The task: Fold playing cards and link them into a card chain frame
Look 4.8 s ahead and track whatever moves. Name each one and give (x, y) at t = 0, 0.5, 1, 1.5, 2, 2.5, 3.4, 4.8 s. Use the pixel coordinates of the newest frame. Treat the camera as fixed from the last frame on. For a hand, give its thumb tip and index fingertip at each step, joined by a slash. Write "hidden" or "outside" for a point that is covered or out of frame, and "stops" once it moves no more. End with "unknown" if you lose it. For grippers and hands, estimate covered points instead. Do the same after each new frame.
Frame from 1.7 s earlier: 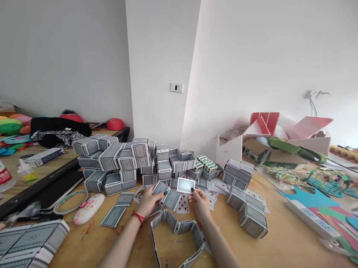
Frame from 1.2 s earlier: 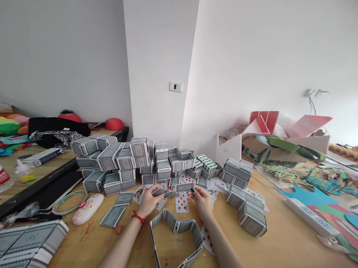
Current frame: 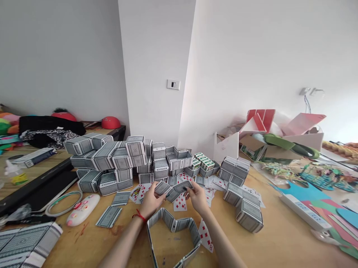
linked folded playing cards: (168, 191) (169, 192) (169, 191) (174, 187) (176, 189) (176, 186) (173, 188) (165, 191)
left hand: (167, 194)/(163, 186) (168, 195)/(164, 188) (167, 196)/(163, 186) (167, 193)/(166, 183) (168, 196)/(170, 194) (167, 195)/(167, 192) (167, 194)/(165, 198) (163, 192)/(164, 185)
right hand: (187, 188)/(186, 189) (188, 190)/(181, 192) (181, 192)/(180, 198) (183, 190)/(184, 195) (183, 193)/(181, 195) (183, 193)/(181, 192) (178, 197)/(179, 204) (175, 186)/(175, 177)

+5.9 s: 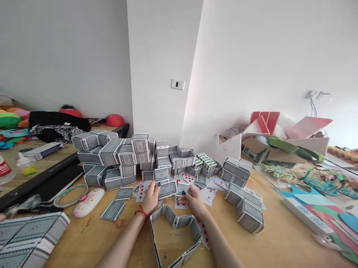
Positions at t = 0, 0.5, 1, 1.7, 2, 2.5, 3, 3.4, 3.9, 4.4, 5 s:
linked folded playing cards: (166, 185) (166, 185) (165, 184) (167, 188) (169, 188) (169, 191) (169, 191) (168, 192) (169, 193) (170, 194) (172, 190)
left hand: (161, 185)/(160, 188) (162, 185)/(161, 188) (161, 184)/(160, 187) (163, 188)/(162, 192) (164, 188)/(163, 191) (162, 184)/(164, 180) (162, 186)/(164, 186) (163, 185)/(164, 176) (167, 197)/(165, 180) (167, 196)/(165, 181) (173, 201)/(162, 175)
right hand: (184, 192)/(184, 190) (184, 192)/(184, 190) (185, 192)/(185, 189) (184, 192)/(185, 191) (181, 194)/(183, 193) (178, 196)/(180, 196) (180, 194)/(181, 195) (179, 194)/(179, 196) (180, 193)/(180, 196) (179, 193)/(181, 196) (183, 191)/(184, 193)

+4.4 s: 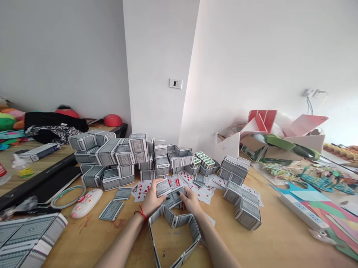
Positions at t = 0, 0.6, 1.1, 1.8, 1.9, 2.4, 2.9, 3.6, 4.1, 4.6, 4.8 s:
linked folded playing cards: (168, 193) (170, 189) (171, 190) (172, 192) (172, 192) (172, 192) (173, 192) (173, 193) (171, 188) stops
left hand: (166, 195)/(163, 181) (172, 200)/(161, 174) (171, 197)/(162, 177) (163, 186)/(163, 180) (164, 186)/(165, 182) (163, 186)/(164, 184) (163, 186)/(165, 185) (164, 187)/(165, 186) (168, 190)/(165, 192) (166, 189)/(163, 195) (166, 189)/(163, 195)
right hand: (178, 192)/(180, 195) (181, 190)/(183, 192) (180, 190)/(183, 192) (178, 192)/(177, 194) (177, 193)/(176, 194) (178, 192)/(176, 188) (178, 192)/(177, 189) (178, 193)/(176, 189) (178, 190)/(177, 194) (176, 208)/(179, 189) (176, 210)/(181, 191)

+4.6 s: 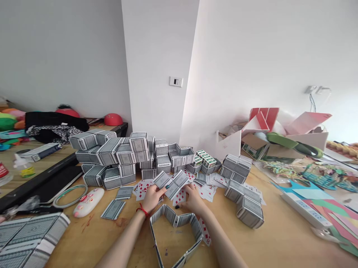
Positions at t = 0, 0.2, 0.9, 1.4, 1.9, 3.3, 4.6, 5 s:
linked folded playing cards: (172, 185) (172, 185) (164, 178) (163, 177) (164, 177) (163, 178) (169, 185) (170, 186)
red diamonds playing card: (180, 197) (181, 198) (184, 187) (183, 185) (184, 185) (179, 191) (181, 193) (183, 193)
left hand: (167, 187)/(165, 193) (168, 188)/(165, 194) (164, 186)/(162, 183) (163, 185)/(160, 184) (163, 185)/(161, 184) (163, 185)/(160, 186) (164, 187)/(163, 182) (165, 189)/(164, 186)
right hand: (178, 207)/(180, 188) (178, 209)/(182, 190) (189, 188)/(188, 187) (190, 186)/(188, 185) (195, 184)/(190, 183) (184, 190)/(186, 196) (184, 189)/(183, 192) (186, 188)/(185, 190)

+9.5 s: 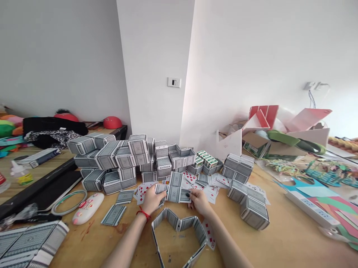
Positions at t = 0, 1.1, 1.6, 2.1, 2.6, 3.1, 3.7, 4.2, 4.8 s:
left hand: (166, 191)/(165, 188) (168, 194)/(167, 189) (169, 194)/(165, 190) (170, 193)/(166, 189) (170, 193)/(167, 191) (170, 192)/(168, 193) (171, 193)/(171, 192) (173, 193)/(170, 194) (172, 192)/(169, 191)
right hand: (186, 193)/(188, 200) (184, 194)/(187, 200) (183, 195)/(184, 200) (183, 195)/(185, 199) (183, 195)/(184, 199) (183, 192)/(183, 195) (179, 193)/(177, 190) (180, 193)/(181, 198) (179, 196)/(178, 195)

